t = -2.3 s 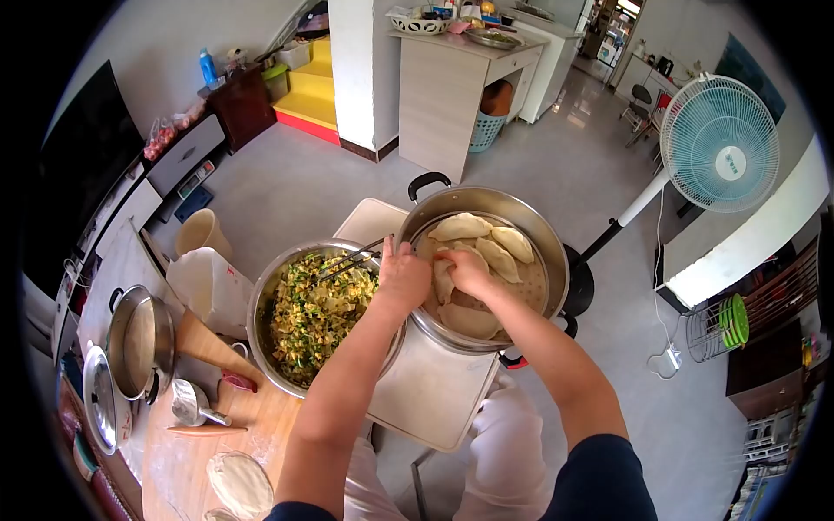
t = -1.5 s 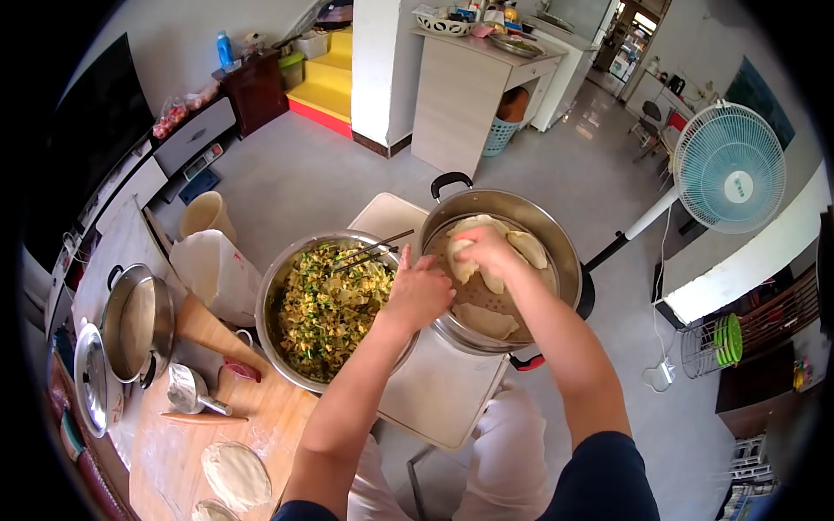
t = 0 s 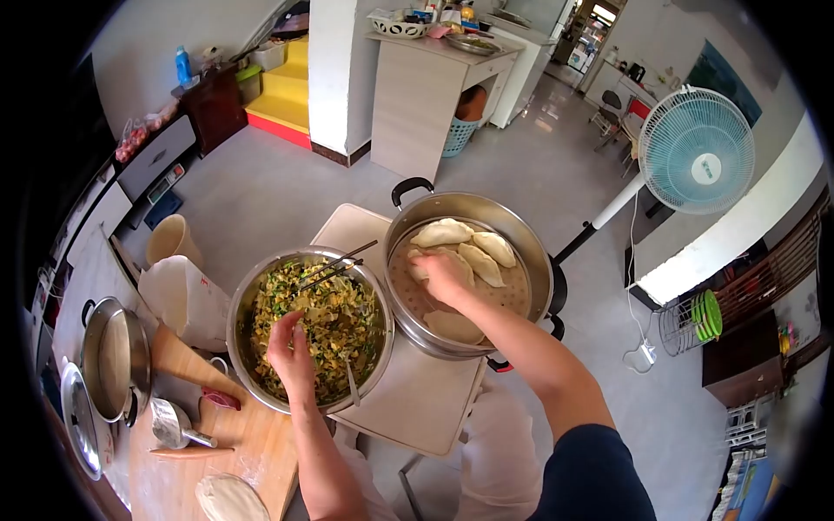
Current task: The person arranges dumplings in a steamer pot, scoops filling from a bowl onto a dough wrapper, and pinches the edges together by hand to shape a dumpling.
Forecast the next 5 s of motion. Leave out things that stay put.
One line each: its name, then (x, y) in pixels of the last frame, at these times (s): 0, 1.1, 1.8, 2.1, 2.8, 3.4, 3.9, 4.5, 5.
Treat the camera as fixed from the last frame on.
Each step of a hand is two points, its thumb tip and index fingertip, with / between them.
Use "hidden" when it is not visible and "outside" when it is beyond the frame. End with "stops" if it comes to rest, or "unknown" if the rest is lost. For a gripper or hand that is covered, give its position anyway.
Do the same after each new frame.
crescent dumpling: (420, 266) (409, 270) (407, 281) stops
crescent dumpling: (457, 266) (457, 266) (457, 266) (454, 272) (445, 261) (437, 274) stops
left hand: (298, 330)/(297, 314) (287, 325)/(286, 311) (284, 325)/(283, 310) (284, 325)/(284, 310) (282, 326)/(280, 312) (281, 325)/(280, 311) (286, 322)/(287, 310) stops
right hand: (422, 284)/(411, 259) (415, 280)/(407, 262) (414, 277)/(409, 259) (455, 262)/(463, 243) (445, 274)/(445, 248) (435, 266)/(442, 252) (457, 335)/(456, 312) stops

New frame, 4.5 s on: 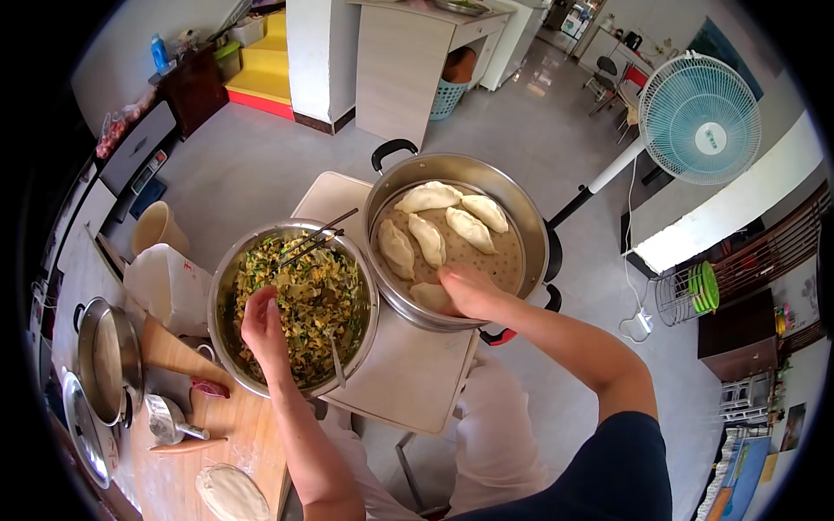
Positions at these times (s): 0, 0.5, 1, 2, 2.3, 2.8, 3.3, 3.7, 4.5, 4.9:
crescent dumpling: (440, 298) (442, 288) (449, 305) (440, 277) (436, 283) (435, 295) (434, 293) hidden hidden hidden
right hand: (448, 299)/(447, 283) (446, 301)/(444, 283) (460, 289)/(457, 278) (463, 279)/(449, 267) (447, 292)/(442, 270) (443, 304)/(428, 282) (443, 293)/(440, 285) (396, 318)/(381, 308) (339, 416)/(306, 404) (343, 441)/(316, 434)

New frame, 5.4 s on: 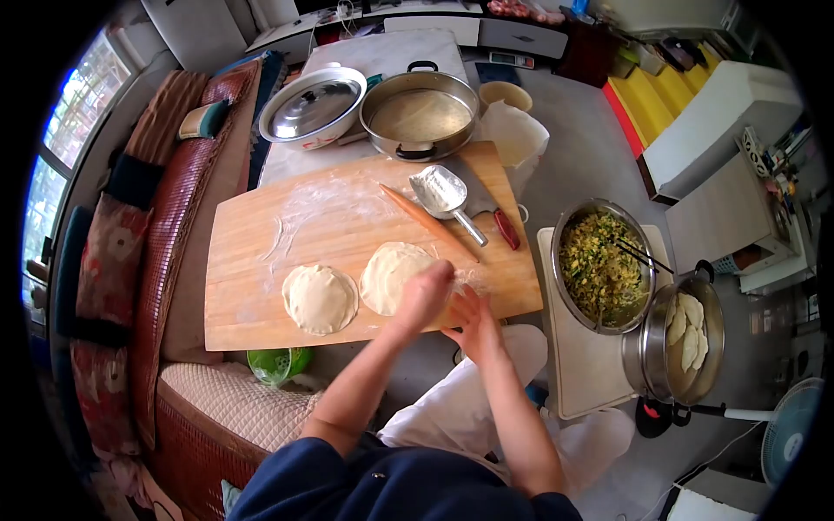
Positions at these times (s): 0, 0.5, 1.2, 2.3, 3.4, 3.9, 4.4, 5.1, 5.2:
round dough wrapper: (447, 300) (534, 276) (566, 233) (569, 242) (594, 261) (588, 250) (576, 244) (572, 242) (578, 246)
metal spoon: (601, 316) (601, 316) (601, 320) (607, 296) (615, 271) (639, 267) (603, 302) (625, 270) (635, 262)
left hand: (449, 282)/(448, 278) (511, 249)/(539, 247) (554, 223)/(572, 211) (556, 223)/(574, 217) (576, 229)/(600, 233) (572, 219)/(595, 221) (559, 215)/(583, 214) (554, 213)/(576, 212) (559, 216)/(583, 216)
right hand: (485, 295)/(465, 286) (565, 269)/(565, 246) (605, 323)/(600, 316) (618, 293)/(611, 292) (623, 287)/(624, 273) (646, 295)/(649, 283) (613, 299)/(605, 299) (649, 286)/(641, 279) (658, 281)/(651, 272)

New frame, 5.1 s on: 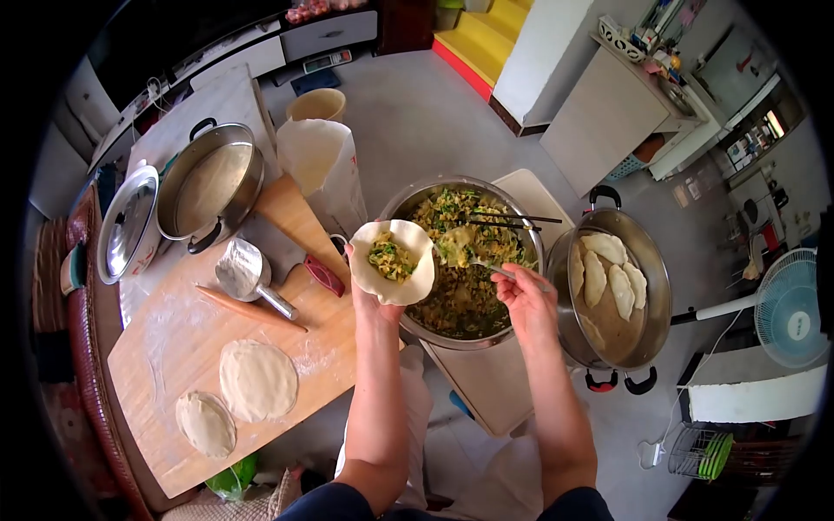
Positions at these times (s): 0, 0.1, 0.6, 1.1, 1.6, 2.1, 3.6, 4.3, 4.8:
round dough wrapper: (392, 262) (402, 262) (416, 262) (397, 260) (394, 261) (431, 264) (415, 258) (401, 258) (395, 257)
metal spoon: (481, 262) (486, 251) (479, 254) (476, 279) (479, 253) (452, 272) (477, 267) (495, 304) (471, 293)
left hand: (347, 243)/(380, 223) (356, 242)/(390, 223) (370, 238)/(405, 221) (352, 240)/(387, 219) (352, 242)/(386, 221) (385, 240)/(423, 224) (364, 239)/(399, 219) (351, 244)/(391, 218) (349, 244)/(382, 218)
right hand: (521, 272)/(506, 265) (528, 265)/(514, 256) (508, 291)/(500, 277) (492, 275)/(483, 275) (513, 265)/(502, 256) (466, 307)/(462, 292) (507, 306)/(504, 295) (503, 297)/(493, 296) (500, 294)/(490, 292)

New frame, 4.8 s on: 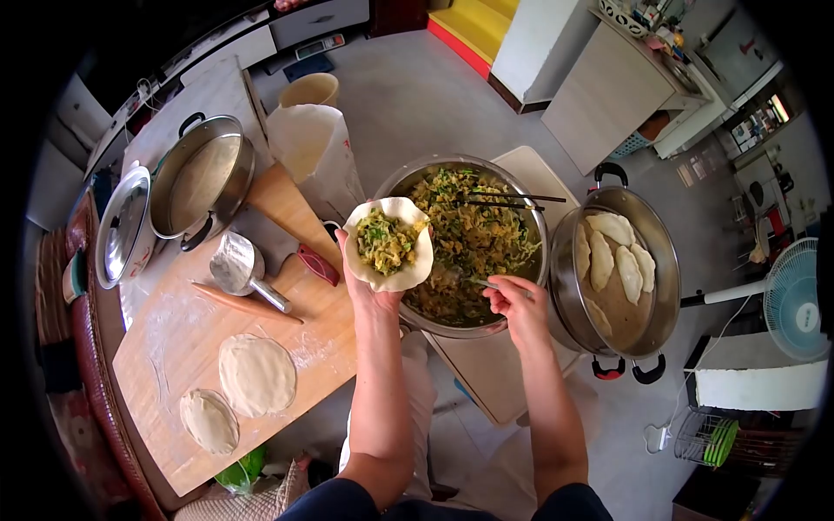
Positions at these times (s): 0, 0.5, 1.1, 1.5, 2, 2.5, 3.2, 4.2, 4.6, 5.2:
round dough wrapper: (388, 244) (386, 244) (413, 246) (409, 245) (420, 246) (420, 247) (431, 246) (416, 248) stops
metal spoon: (470, 279) (486, 243) (451, 249) (465, 297) (450, 323) stops
left hand: (340, 231)/(372, 202) (336, 231)/(369, 203) (360, 226)/(396, 202) (356, 227)/(391, 202) (366, 227)/(402, 203) (371, 224)/(411, 200) (378, 226)/(427, 205) (384, 228)/(423, 214) stops
right hand: (501, 279)/(491, 277) (537, 262)/(522, 252) (500, 267)/(486, 259) (469, 314)/(472, 299) (477, 259)/(469, 234) (477, 258)/(459, 236) (486, 267)/(490, 260) (435, 249)/(434, 236) (429, 251)/(431, 241) (424, 254)/(429, 247)

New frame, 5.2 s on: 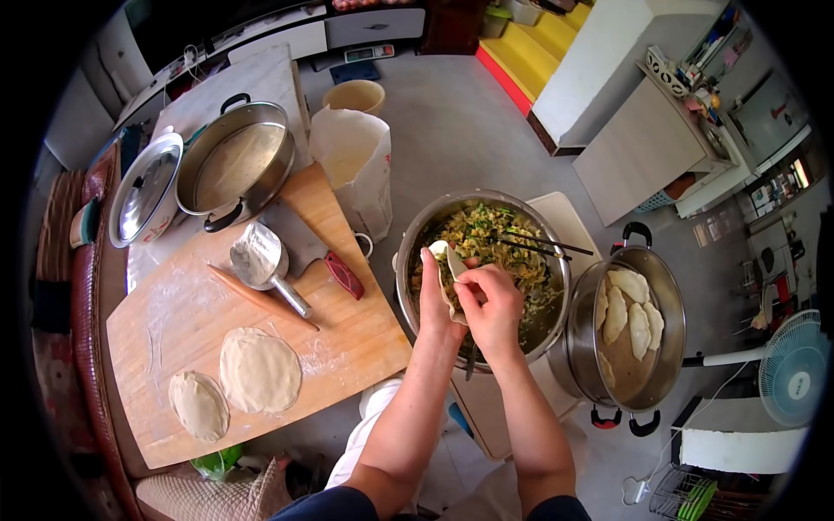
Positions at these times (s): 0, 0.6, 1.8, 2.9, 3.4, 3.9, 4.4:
round dough wrapper: (448, 280) (459, 281) (445, 271) (438, 266) (442, 271) (457, 281) (454, 277)
right hand: (460, 287)/(466, 281) (473, 274)/(476, 270) (462, 278)/(471, 259) (449, 268)/(454, 256) (460, 261)/(462, 241) (491, 317)/(499, 295) (480, 301)/(483, 285)

